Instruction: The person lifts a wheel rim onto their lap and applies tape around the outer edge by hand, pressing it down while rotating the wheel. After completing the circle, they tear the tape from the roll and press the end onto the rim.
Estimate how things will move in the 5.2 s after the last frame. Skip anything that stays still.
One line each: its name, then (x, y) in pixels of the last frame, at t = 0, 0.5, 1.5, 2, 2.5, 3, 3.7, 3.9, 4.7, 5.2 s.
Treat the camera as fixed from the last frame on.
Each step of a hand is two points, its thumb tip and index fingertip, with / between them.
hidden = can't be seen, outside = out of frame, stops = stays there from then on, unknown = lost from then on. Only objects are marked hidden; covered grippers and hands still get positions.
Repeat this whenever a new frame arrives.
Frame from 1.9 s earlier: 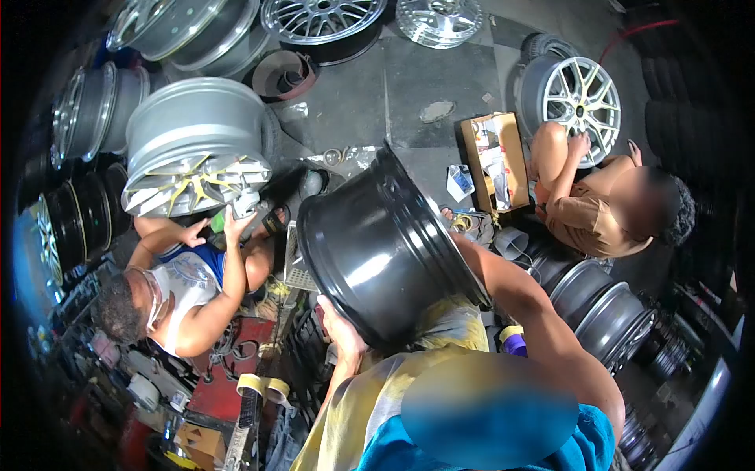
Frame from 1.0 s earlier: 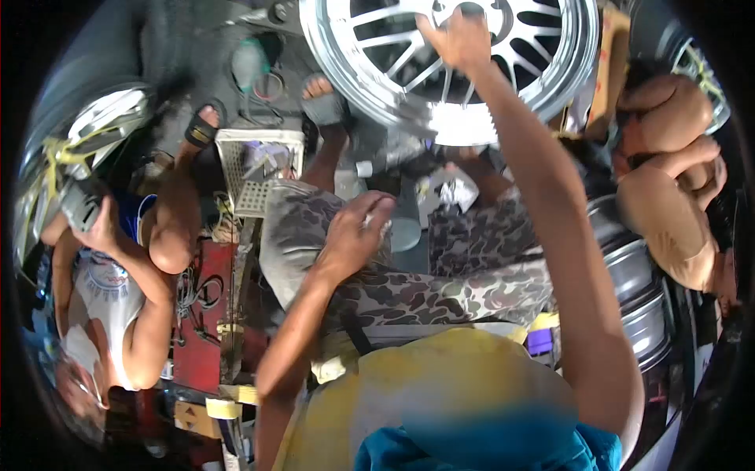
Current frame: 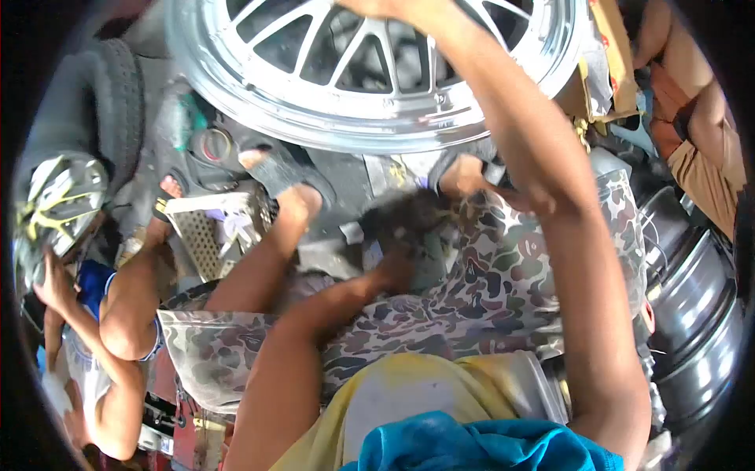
silver mesh-spoke wheel rim with black barrel: (377, 41) (419, 33) (428, 52) stops
left hand: (401, 273)/(404, 267) (399, 257)/(404, 246) (419, 378)/(419, 353) (470, 457)/(533, 435) (414, 396)/(423, 350) (452, 443)/(472, 389) outside/(491, 431) outside/(494, 434) (478, 457)/(443, 407) (466, 440)/(455, 395)
right hand: outside (322, 24)/(370, 6) (598, 315)/(607, 292) (510, 300)/(522, 264) (512, 327)/(521, 287) (510, 333)/(518, 292) (521, 321)/(530, 292) (522, 320)/(528, 292) (516, 315)/(524, 281) (514, 310)/(523, 279)

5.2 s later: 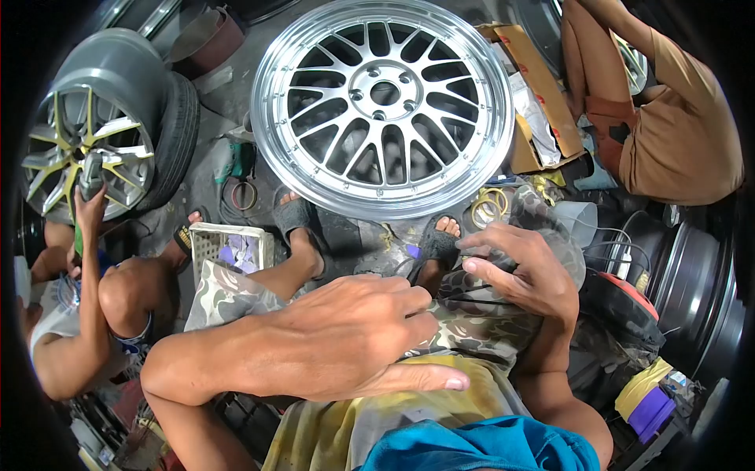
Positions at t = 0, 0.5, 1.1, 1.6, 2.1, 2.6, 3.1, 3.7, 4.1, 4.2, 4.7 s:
left hand: (437, 387)/(417, 331) (444, 381)/(390, 334) (439, 370)/(384, 326) (432, 365)/(385, 323) (429, 359)/(381, 323) (416, 259)/(389, 230) (409, 105)/(375, 75) (410, 98)/(398, 76) (377, 87)/(353, 73) (371, 95)/(343, 89) (348, 162)/(330, 158)
right hand: (468, 269)/(469, 242) (465, 268)/(468, 243) (466, 270)/(468, 244) (465, 270)/(469, 245) (465, 270)/(469, 245) (455, 284)/(456, 258) (462, 303)/(458, 272) (463, 307)/(459, 276) (446, 327)/(451, 300) (434, 330)/(440, 302) (582, 286)/(567, 276)

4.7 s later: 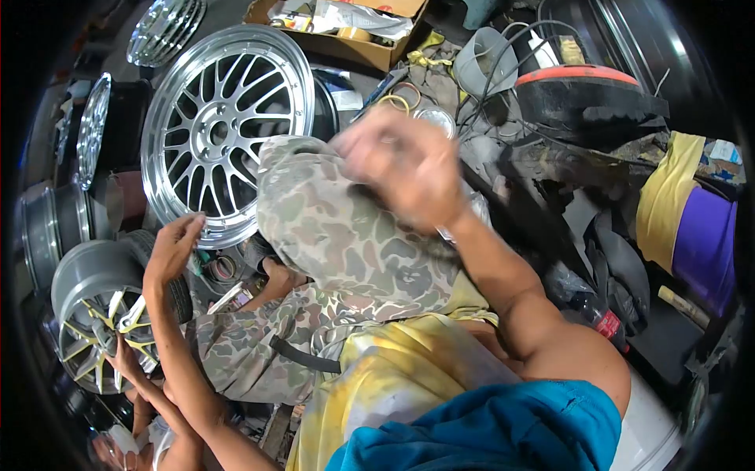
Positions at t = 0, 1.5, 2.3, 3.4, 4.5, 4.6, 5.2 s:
roll of yellow masking tape: hidden hidden hidden hidden (350, 151) (348, 152) (329, 153)
left hand: (201, 216)/(202, 218) (186, 256)/(186, 244) (265, 166)/(256, 152) (370, 104)/(360, 86) (322, 149)/(320, 151) (322, 149)/(321, 150) (294, 141)/(299, 138)
right hand: (358, 148)/(346, 153) (375, 107)/(385, 101) (352, 82)/(354, 91) (373, 171)/(371, 163) (351, 162)/(344, 154) (351, 164)/(345, 156) (331, 161)/(340, 165)

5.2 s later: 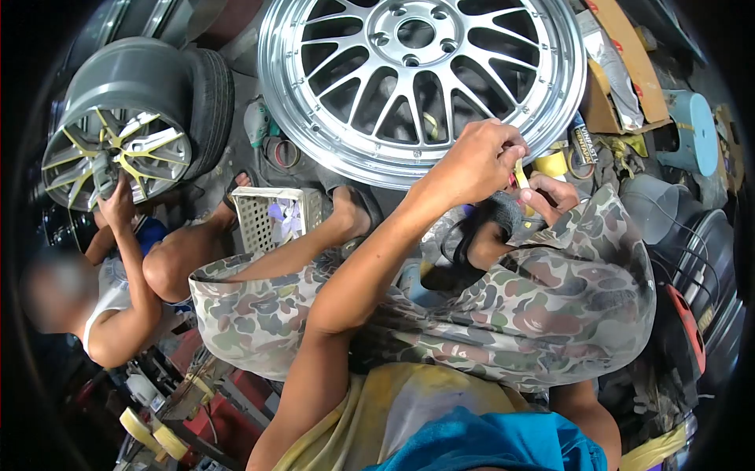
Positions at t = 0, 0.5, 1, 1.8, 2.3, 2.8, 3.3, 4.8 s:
roll of yellow masking tape: (531, 191) (535, 191) (598, 164) hidden hidden (606, 418) (551, 446) hidden
left hand: (521, 150)/(521, 148) (520, 161)/(515, 157) (517, 161)/(512, 146) (555, 233)/(554, 218) (539, 269)/(527, 253) (527, 330)/(528, 305) outside/(530, 389) (285, 109)/(275, 104)
right hand: (520, 191)/(519, 199) (520, 192)/(513, 195) (566, 165)/(570, 161) (628, 237)/(623, 232) (647, 313)/(639, 302) (585, 431)/(598, 413) (509, 455)/(555, 428) (339, 149)/(331, 146)

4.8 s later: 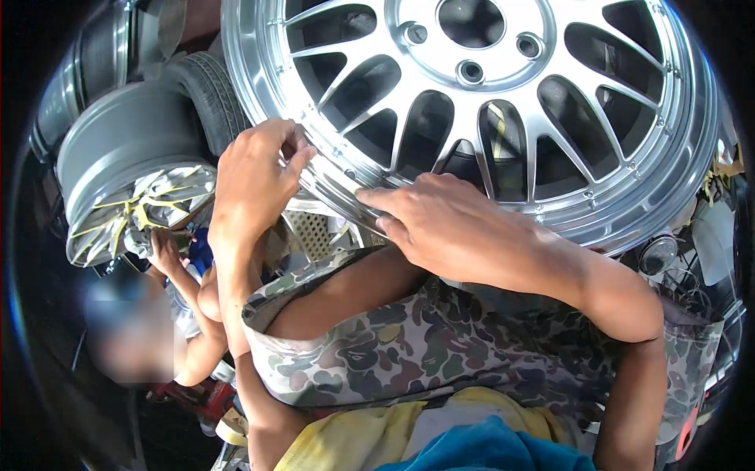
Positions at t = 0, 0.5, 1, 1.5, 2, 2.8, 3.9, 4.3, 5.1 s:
roll of yellow masking tape: hidden (435, 266) (445, 277) (449, 275) (448, 271) (442, 257) (439, 256) (441, 253) (457, 258)
left hand: (307, 148)/(292, 143) (302, 143)/(289, 137) (320, 157)/(318, 137) (329, 153)/(323, 141) (328, 150)/(322, 136) (319, 130)/(310, 119) (305, 154)/(330, 134) (293, 141)/(320, 121) (310, 158)/(336, 136)
right hand: (395, 214)/(383, 201) (378, 222)/(357, 186) (391, 233)/(368, 204) (393, 233)/(370, 202) (395, 233)/(368, 201) (392, 211)/(369, 173) (398, 208)/(386, 177) (396, 203)/(392, 181) (405, 204)/(383, 169)

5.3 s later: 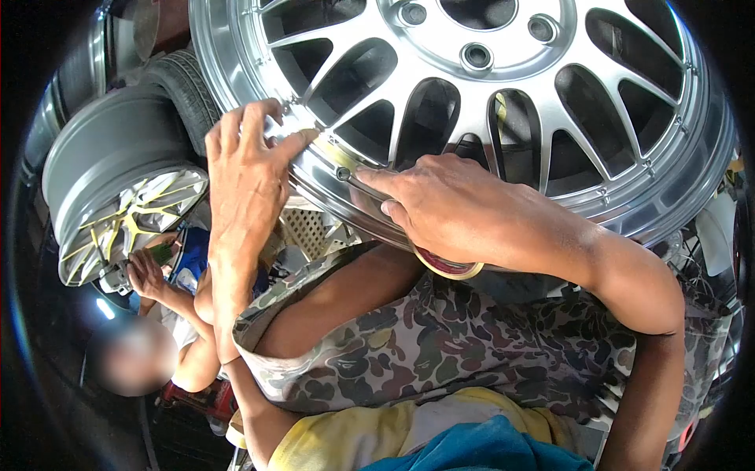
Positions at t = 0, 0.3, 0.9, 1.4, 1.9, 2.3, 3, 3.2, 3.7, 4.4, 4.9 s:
roll of yellow masking tape: (448, 261) (447, 264) (465, 265) (462, 265) (459, 265) (464, 277) (469, 269) (464, 267) (480, 265) (478, 270) (481, 272)
left hand: (271, 157)/(310, 127) (272, 150)/(303, 122) (273, 148)/(306, 121) (290, 162)/(320, 134) (284, 157)/(310, 131) (314, 172)/(330, 146) (287, 188)/(303, 161) (307, 188)/(322, 156) (310, 184)/(332, 149) (331, 196)/(355, 162) (333, 201)/(360, 170)
right hand: (391, 203)/(364, 167) (391, 208)/(367, 170) (412, 205)/(382, 166) (420, 215)/(387, 171) (428, 221)/(415, 191) (413, 226)/(391, 194) (427, 227)/(414, 203) (414, 218)/(399, 193) (424, 210)/(401, 188) (429, 224)/(409, 196) (437, 230)/(414, 206)

